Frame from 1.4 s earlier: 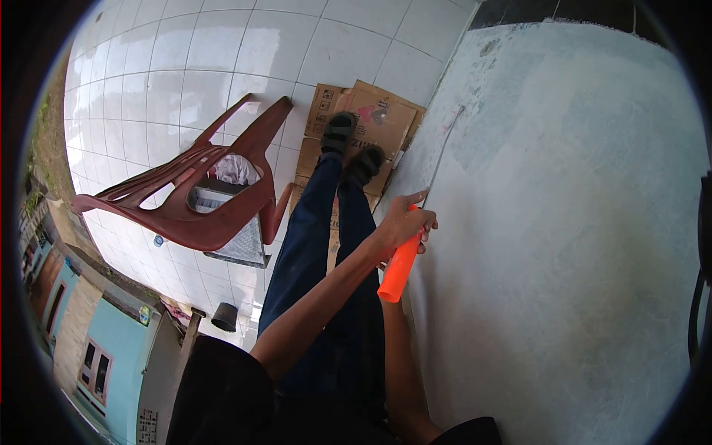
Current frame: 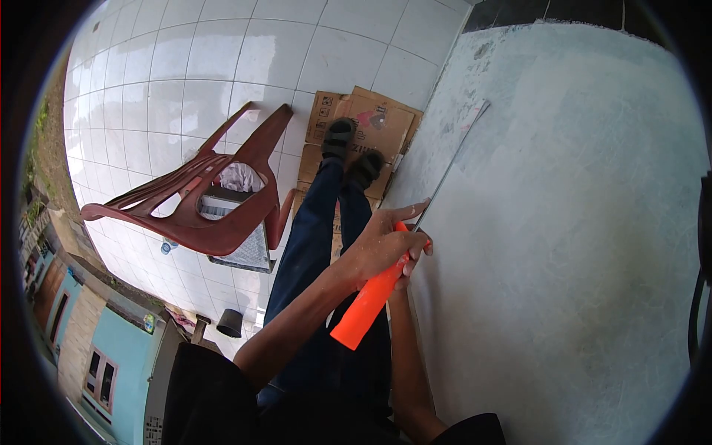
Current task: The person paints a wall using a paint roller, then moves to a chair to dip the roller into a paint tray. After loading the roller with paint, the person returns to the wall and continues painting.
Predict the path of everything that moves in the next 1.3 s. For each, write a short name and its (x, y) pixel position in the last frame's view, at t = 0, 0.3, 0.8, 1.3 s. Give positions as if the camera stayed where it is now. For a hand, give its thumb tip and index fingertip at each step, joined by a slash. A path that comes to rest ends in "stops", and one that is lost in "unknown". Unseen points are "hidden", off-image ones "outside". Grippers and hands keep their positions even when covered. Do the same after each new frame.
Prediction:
paint roller with orange handle: (409, 234) (433, 156) (412, 213) (408, 235)
left hand: (419, 251)/(422, 210) (443, 162)/(438, 141) (417, 232)/(422, 192) (411, 256)/(421, 212)
right hand: (395, 250)/(389, 250) (399, 245)/(395, 245) (433, 201)/(438, 196) (423, 189)/(429, 186)

